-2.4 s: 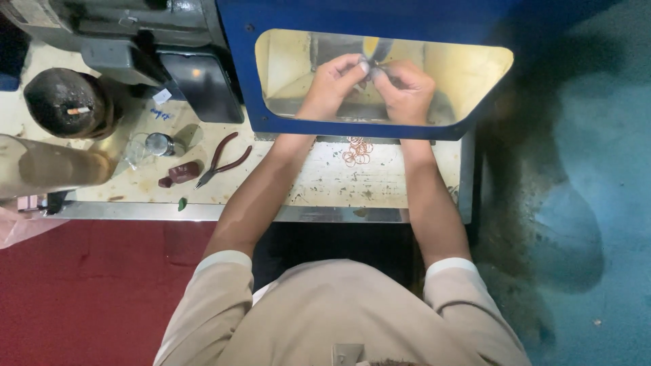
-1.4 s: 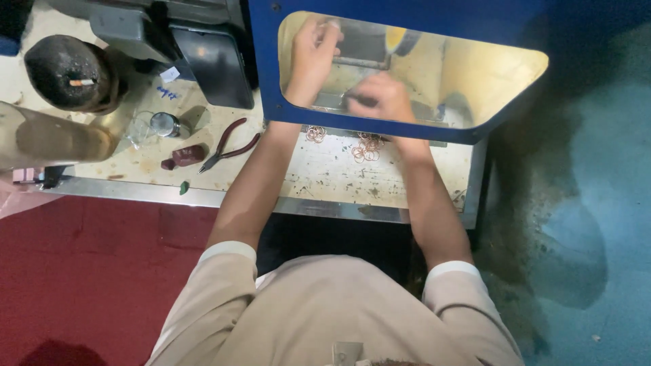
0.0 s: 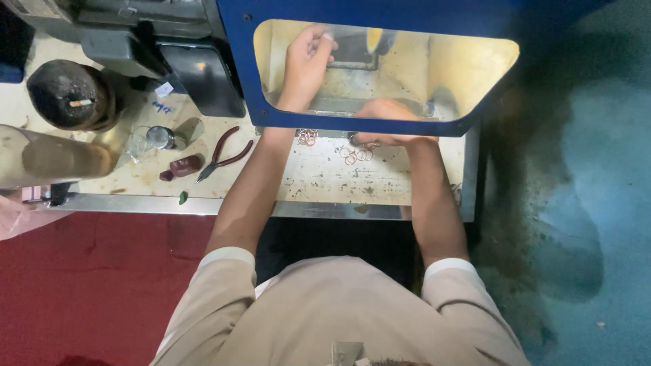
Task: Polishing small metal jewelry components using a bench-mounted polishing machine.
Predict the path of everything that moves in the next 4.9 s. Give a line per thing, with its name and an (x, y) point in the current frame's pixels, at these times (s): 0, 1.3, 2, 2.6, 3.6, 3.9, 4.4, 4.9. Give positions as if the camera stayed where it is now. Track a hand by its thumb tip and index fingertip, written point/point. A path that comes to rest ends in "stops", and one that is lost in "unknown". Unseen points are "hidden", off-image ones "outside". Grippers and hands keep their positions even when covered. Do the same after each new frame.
left hand: (328, 36)/(332, 30) (361, 66)/(370, 59) (369, 59)/(375, 52) (361, 60)/(365, 59) (369, 61)/(371, 56) (369, 60)/(368, 54) (366, 71)/(369, 68) (367, 61)/(369, 67)
right hand: (350, 138)/(361, 145) (369, 71)/(375, 86) (378, 59)/(380, 67) (367, 60)/(369, 69) (372, 63)/(372, 64) (372, 59)/(370, 61) (374, 74)/(370, 79) (370, 71)/(367, 63)

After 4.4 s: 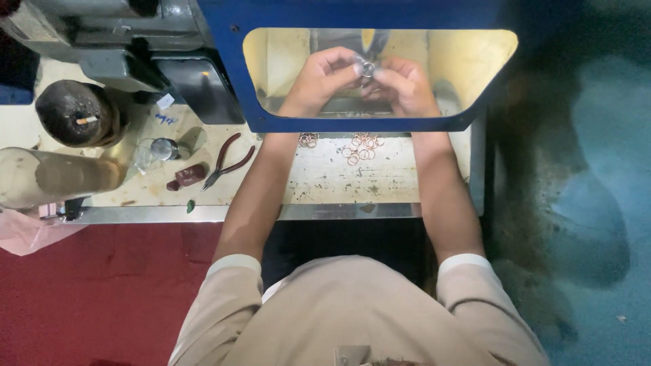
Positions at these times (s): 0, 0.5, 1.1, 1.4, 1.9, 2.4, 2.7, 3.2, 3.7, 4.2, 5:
small copper-colored ring: (367, 67) (367, 62) (367, 56) (366, 58) (367, 56) (365, 54) (363, 56) (363, 56) (362, 52) (373, 65) (372, 56)
left hand: (362, 69)/(366, 66) (364, 59)/(366, 65) (367, 53)/(368, 47) (364, 51)/(365, 47) (366, 56)/(368, 50) (366, 54)/(366, 48) (363, 54)/(364, 51) (361, 51)/(364, 48) (363, 49)/(366, 49) (367, 67)/(368, 65) (367, 58)/(369, 63)
right hand: (371, 72)/(367, 77) (367, 69)/(364, 61) (365, 57)/(372, 61) (364, 57)/(369, 61) (366, 57)/(372, 60) (366, 52)/(370, 60) (362, 56)/(370, 62) (363, 55)/(371, 65) (364, 54)/(368, 62) (374, 65)/(382, 73) (372, 63)/(371, 62)

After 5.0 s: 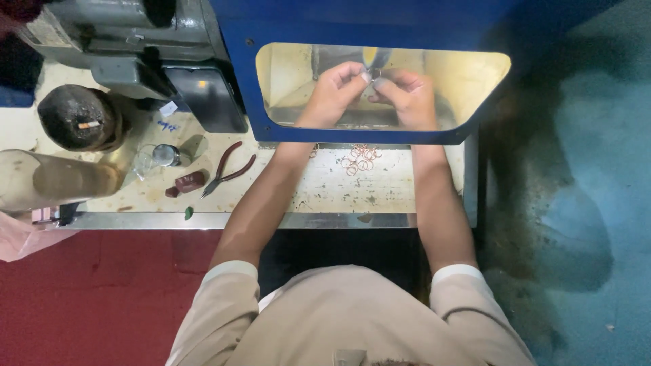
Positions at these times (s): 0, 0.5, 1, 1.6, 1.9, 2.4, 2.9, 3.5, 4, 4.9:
small copper-colored ring: (373, 74) (364, 68) (359, 66) (382, 232) (378, 234) (377, 237) (368, 198) (361, 81) (342, 66) (338, 63)
left hand: (369, 75)/(370, 81) (365, 70)/(368, 70) (359, 70)/(363, 73) (338, 58)/(341, 62) (338, 58)/(342, 63) (339, 61)/(343, 62) (342, 61)/(348, 69) (358, 81)/(358, 75) (342, 64)/(337, 62) (338, 61)/(334, 59)
right hand: (373, 81)/(372, 79) (368, 71)/(367, 76) (363, 73)/(362, 76) (390, 242)/(376, 232) (387, 239)/(370, 222) (380, 238)/(364, 238) (378, 200)/(357, 188) (360, 77)/(366, 80) (348, 41)/(375, 44) (362, 77)/(386, 58)

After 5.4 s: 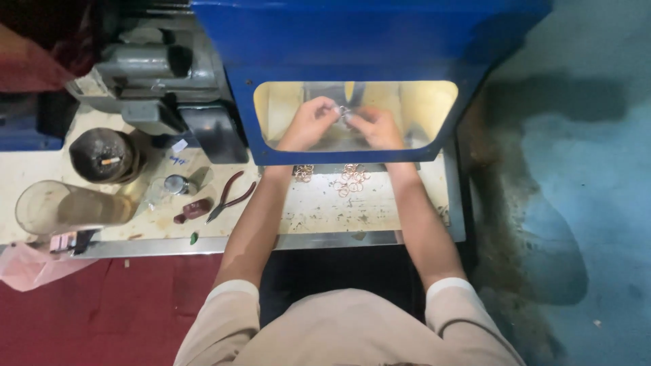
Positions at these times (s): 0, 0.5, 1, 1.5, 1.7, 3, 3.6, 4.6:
small copper-colored ring: (344, 112) (348, 104) (347, 100) (350, 99) (350, 100) (345, 98) (344, 104) (352, 102)
left hand: (340, 107)/(339, 104) (346, 103)/(349, 100) (343, 101)/(347, 98) (344, 102)/(349, 96) (345, 106)/(349, 102) (348, 99)/(351, 94) (345, 105)/(347, 102) (351, 100)/(350, 96)
right hand: (342, 115)/(349, 114) (351, 103)/(352, 107) (349, 102)/(351, 105) (351, 99)/(356, 105) (348, 103)/(355, 109) (346, 100)/(351, 104) (345, 105)/(349, 110) (354, 103)/(357, 103)

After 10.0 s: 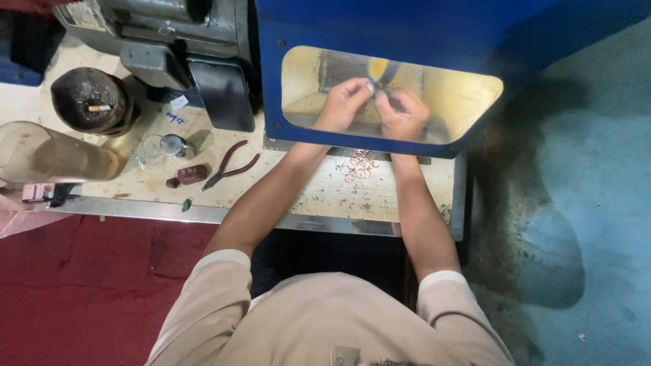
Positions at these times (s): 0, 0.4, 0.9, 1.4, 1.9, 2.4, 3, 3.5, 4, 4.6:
small copper-colored ring: (375, 86) (374, 85) (371, 86) (361, 206) (362, 221) (359, 216) (364, 86) (370, 86) (370, 83) (365, 86)
left hand: (374, 85)/(379, 83) (373, 87)/(378, 83) (365, 84)/(366, 81) (351, 74)/(353, 74) (349, 74)/(354, 78) (350, 75)/(355, 77) (361, 88)/(364, 85) (365, 85)/(369, 83) (368, 81)/(372, 82) (362, 85)/(363, 77)
right hand: (377, 88)/(378, 95) (375, 85)/(377, 95) (373, 90)/(374, 96) (353, 214)/(360, 209) (354, 228)/(365, 225) (352, 221)/(360, 213) (367, 86)/(369, 92) (370, 89)/(371, 97) (372, 85)/(370, 95) (368, 89)/(369, 96)

